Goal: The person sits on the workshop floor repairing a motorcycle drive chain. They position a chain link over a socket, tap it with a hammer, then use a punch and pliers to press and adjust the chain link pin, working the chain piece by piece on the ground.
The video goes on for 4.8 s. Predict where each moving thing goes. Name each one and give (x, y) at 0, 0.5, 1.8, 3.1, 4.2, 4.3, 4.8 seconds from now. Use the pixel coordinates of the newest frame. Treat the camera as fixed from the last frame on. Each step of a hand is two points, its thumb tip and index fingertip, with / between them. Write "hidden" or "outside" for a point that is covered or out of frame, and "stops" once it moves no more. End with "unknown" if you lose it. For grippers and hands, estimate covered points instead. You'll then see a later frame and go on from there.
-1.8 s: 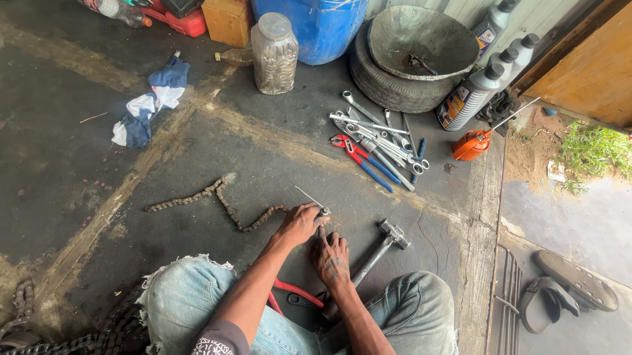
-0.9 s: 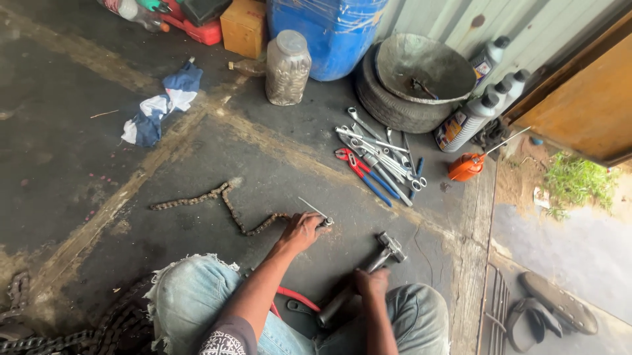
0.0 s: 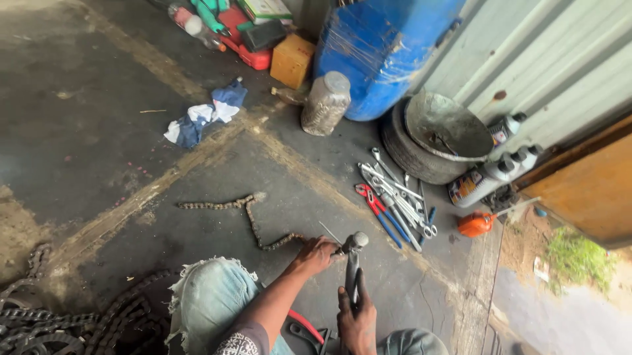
steel hammer: (353, 275) (363, 276) (365, 298) (378, 304) (386, 304) stops
rusty drive chain length: (255, 226) (255, 222) (250, 249) (250, 225) stops
chain pin tool with thin rod handle: (340, 248) (342, 246) (335, 275) (318, 238) (315, 232) (316, 235) (321, 237)
left hand: (337, 256)/(338, 245) (342, 255)/(337, 246) (339, 259)/(334, 250) (308, 250)/(311, 240) (311, 243)/(308, 224) (308, 244)/(310, 225) (314, 246)/(317, 232)
right hand: (341, 289)/(361, 271) (355, 291)/(364, 281) (354, 318)/(366, 300) (383, 305)/(380, 320) (348, 304)/(377, 291) (345, 299)/(361, 283) (328, 270)/(336, 257)

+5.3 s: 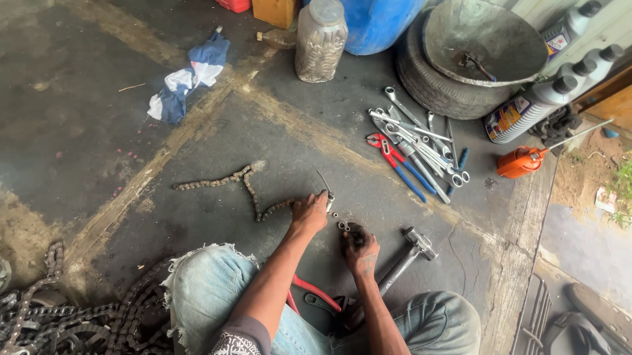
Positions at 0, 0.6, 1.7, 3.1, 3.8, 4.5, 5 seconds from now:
rusty drive chain length: (254, 198) (258, 198) (267, 196) (279, 193) stops
chain pin tool with thin rod handle: (329, 200) (330, 202) (332, 194) (353, 207) (333, 210) (335, 204) (331, 211)
left hand: (322, 210)/(324, 195) (318, 212)/(323, 202) (343, 199)/(329, 202) (361, 217)/(348, 216) (333, 227)/(330, 206) (341, 216)/(340, 195) (363, 222)/(364, 214)
right hand: (346, 232)/(350, 228) (342, 237)/(348, 217) (346, 235)/(347, 230) (348, 233)/(362, 218) (353, 234)/(352, 227) (370, 225)/(368, 217) (374, 231)/(371, 220)

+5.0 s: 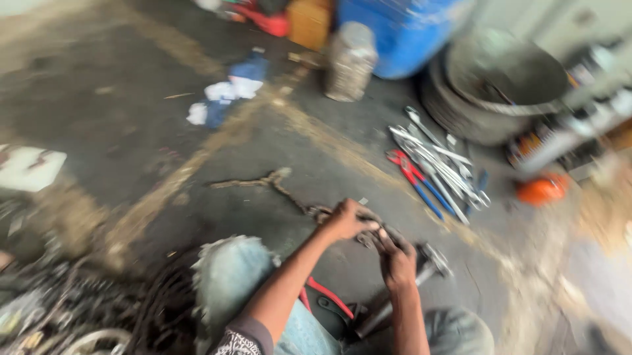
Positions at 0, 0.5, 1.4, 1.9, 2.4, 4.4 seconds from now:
rusty drive chain length: (291, 197) (291, 197) (291, 197) (291, 197) (288, 191) (332, 199)
chain pin tool with thin rod handle: (340, 214) (332, 222) (332, 222) (346, 211) (372, 221) hidden
left hand: (372, 225)/(374, 218) (234, 338)/(236, 321) (363, 276)/(354, 262) (347, 207)/(342, 194) (371, 228)/(367, 220) (410, 233)/(417, 216)
right hand: (383, 234)/(380, 224) (244, 308)/(236, 299) unknown

